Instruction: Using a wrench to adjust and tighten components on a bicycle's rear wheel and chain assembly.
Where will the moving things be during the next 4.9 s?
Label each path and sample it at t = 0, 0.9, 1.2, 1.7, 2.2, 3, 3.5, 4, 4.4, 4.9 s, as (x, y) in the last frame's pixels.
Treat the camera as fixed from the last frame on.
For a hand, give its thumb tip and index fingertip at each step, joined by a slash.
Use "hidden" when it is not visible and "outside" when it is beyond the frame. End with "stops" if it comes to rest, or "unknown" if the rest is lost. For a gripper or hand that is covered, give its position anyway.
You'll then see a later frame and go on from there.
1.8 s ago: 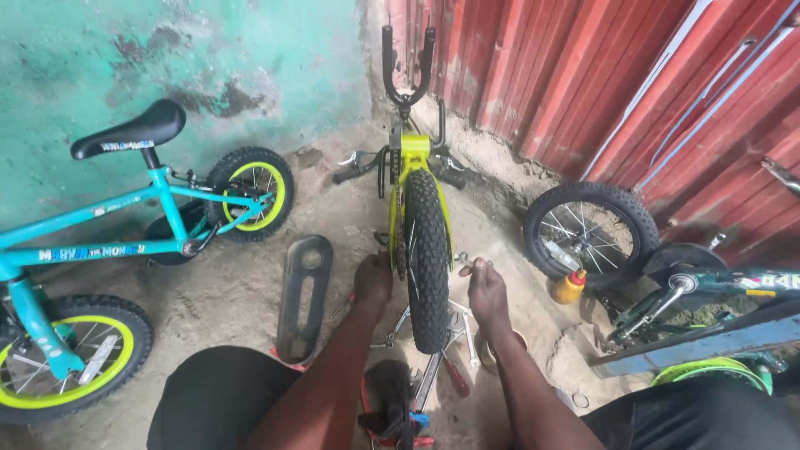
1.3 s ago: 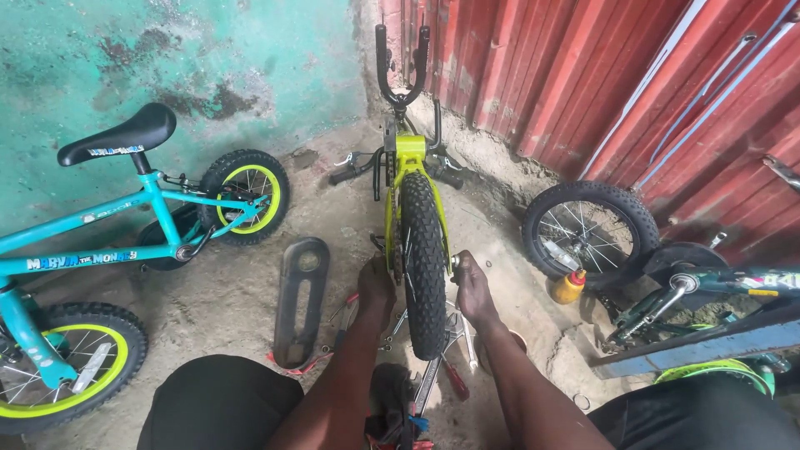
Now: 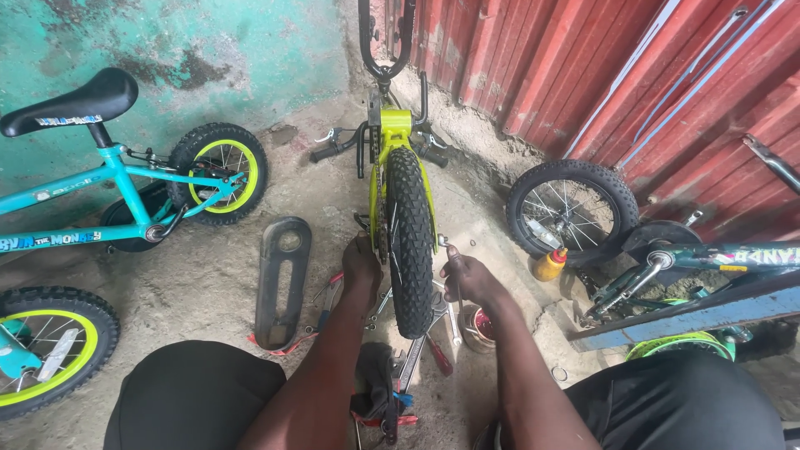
long silver offset wrench: (452, 288) (483, 178) (481, 179) (477, 171) (446, 232) hidden hidden hidden hidden hidden
left hand: (361, 234)/(377, 246) (362, 235)/(378, 247) (361, 233)/(377, 246) (362, 234)/(379, 246) (359, 235)/(375, 246) (344, 211)/(352, 198) (361, 226)/(364, 210) (338, 279)/(346, 284) (355, 343)/(351, 330) (362, 315)/(357, 313)
right hand: (452, 250)/(444, 274) (514, 190)/(485, 184) (498, 199)/(477, 187) (488, 199)/(474, 187) (451, 226)/(451, 214) (428, 203)/(426, 204) (609, 208)/(569, 193) (438, 303)/(428, 310) (410, 350)/(400, 354) (413, 328)/(423, 333)

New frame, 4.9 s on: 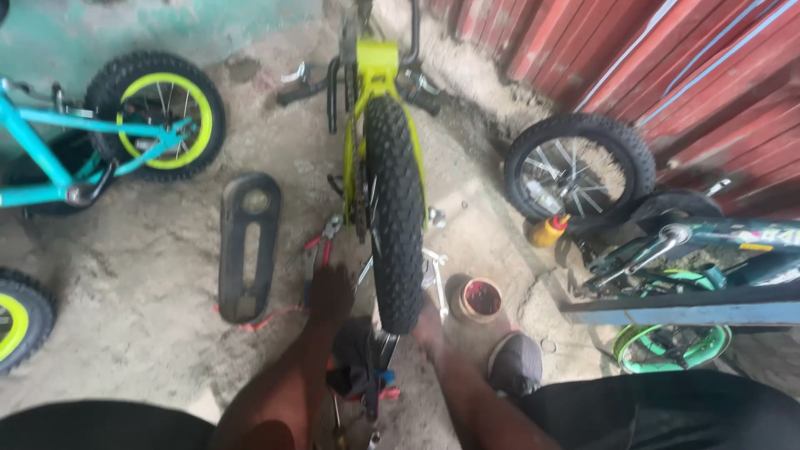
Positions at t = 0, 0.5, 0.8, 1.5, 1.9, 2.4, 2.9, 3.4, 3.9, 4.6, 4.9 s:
left hand: (346, 280)/(340, 278) (357, 286)/(339, 276) (351, 271)/(344, 264) (382, 292)/(382, 292) (378, 301)/(371, 300) (361, 305)/(360, 302) (356, 295)/(349, 288) (361, 304)/(354, 300) (365, 298)/(359, 302) (360, 291)/(357, 292) (360, 293)/(359, 295)
right hand: (404, 297)/(415, 300) (392, 330)/(399, 335) (444, 348)/(447, 352) (430, 342)/(429, 348) (433, 333)/(430, 341) (415, 320)/(428, 301) (421, 319)/(432, 304) (425, 314)/(431, 302) (432, 297)/(435, 288) (433, 295)/(438, 285) (426, 287)/(422, 279)

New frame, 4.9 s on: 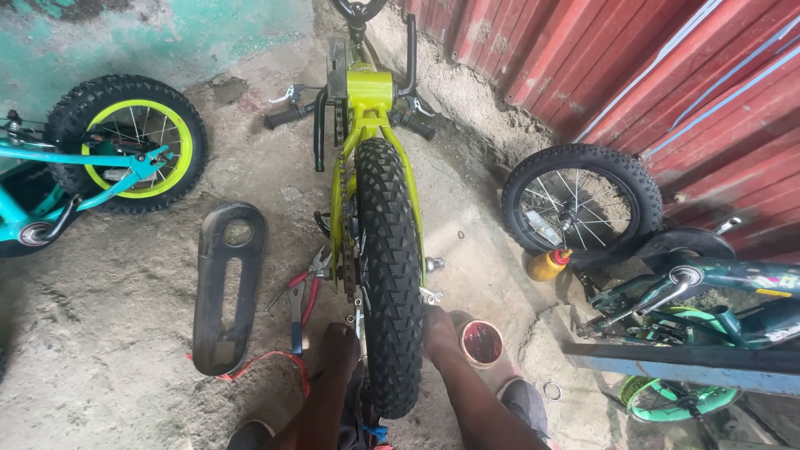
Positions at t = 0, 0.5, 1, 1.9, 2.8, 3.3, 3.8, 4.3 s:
left hand: (348, 330)/(348, 331) (350, 324)/(349, 330) (346, 323)/(346, 323) (359, 324)/(356, 307) (368, 333)/(362, 336) (376, 336)/(370, 338) (381, 357)/(373, 359) (369, 347)/(370, 340)
right hand: (419, 326)/(415, 317) (433, 319)/(430, 312) (427, 330)/(422, 341) (437, 317)/(433, 317) (409, 361)/(405, 355) (416, 302)/(411, 302) (420, 361)/(414, 373) (415, 409)/(426, 380)

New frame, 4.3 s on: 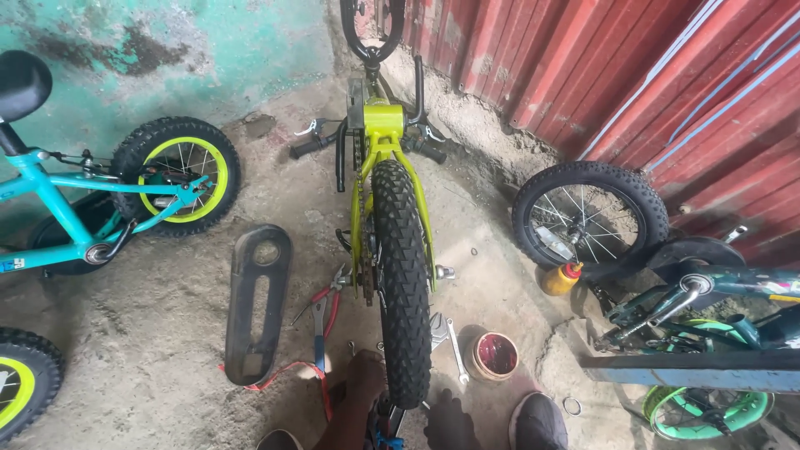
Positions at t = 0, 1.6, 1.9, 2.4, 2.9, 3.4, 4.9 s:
left hand: (384, 367)/(384, 360) (327, 240)/(331, 239) (341, 271)/(346, 256) (345, 287)/(346, 273) (354, 294)/(351, 270) (355, 295)/(348, 263) (344, 263)/(363, 291)
right hand: (431, 430)/(441, 400) (435, 256)/(430, 264) (439, 302)/(461, 269) (443, 309)/(451, 282) (440, 298)/(449, 279) (441, 303)/(445, 285) (451, 279)/(442, 261)

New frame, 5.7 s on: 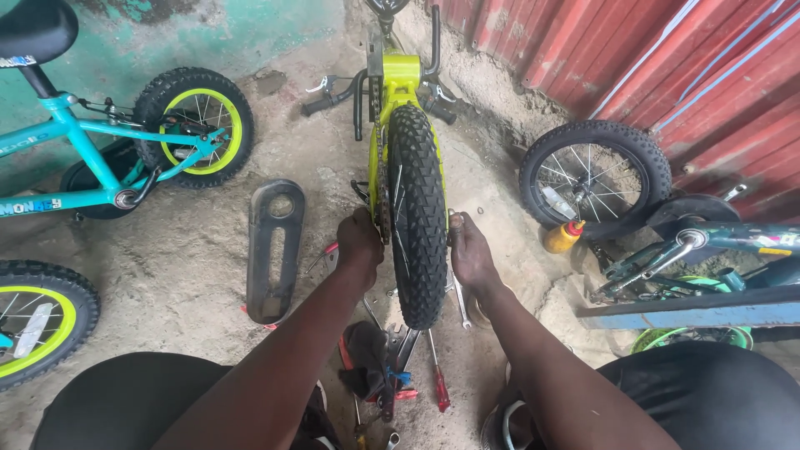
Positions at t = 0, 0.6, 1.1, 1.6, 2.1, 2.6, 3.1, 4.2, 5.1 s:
long silver offset wrench: (456, 225) (470, 266) (481, 301) (477, 297) (471, 298) (467, 286) (466, 291) (487, 229) (456, 229)
left hand: (361, 217)/(374, 225) (356, 208)/(379, 231) (354, 207)/(376, 227) (361, 205)/(381, 226) (371, 221)/(366, 219) (360, 213)/(367, 219) (342, 200)/(392, 220) (365, 207)/(391, 236) (373, 208)/(397, 236)
right hand: (457, 210)/(445, 233) (457, 208)/(444, 231) (456, 203)/(447, 239) (465, 202)/(452, 236) (468, 209)/(454, 242) (469, 210)/(459, 241) (479, 220)/(467, 251) (507, 215)/(477, 243) (470, 213)/(446, 232)

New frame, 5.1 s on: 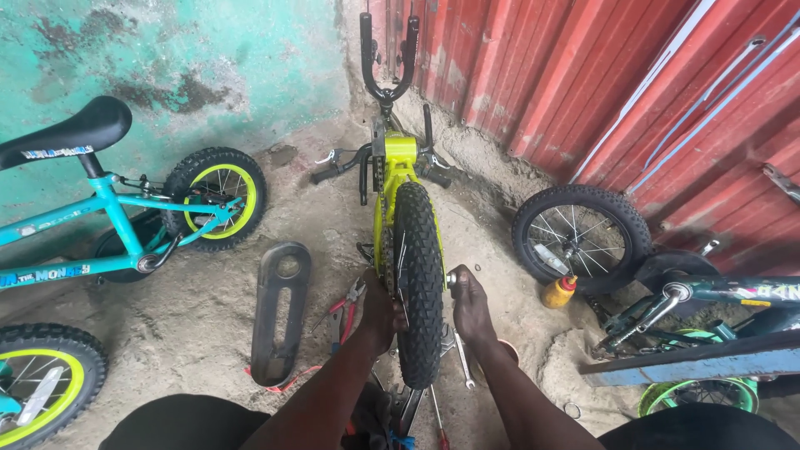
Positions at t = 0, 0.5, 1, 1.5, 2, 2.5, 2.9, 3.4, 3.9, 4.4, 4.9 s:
long silver offset wrench: (454, 285) (462, 317) (469, 348) (475, 353) (481, 223) (457, 279) (453, 283) (457, 278) (509, 233) (485, 221) (457, 229)
right hand: (466, 270)/(445, 288) (459, 267)/(446, 290) (473, 273)/(455, 302) (456, 270)/(448, 289) (525, 190)/(500, 181) (468, 257)/(446, 270) (465, 270)/(449, 286) (466, 261)/(453, 284) (484, 244)/(483, 254) (488, 264)/(473, 273) (492, 303)/(488, 300)

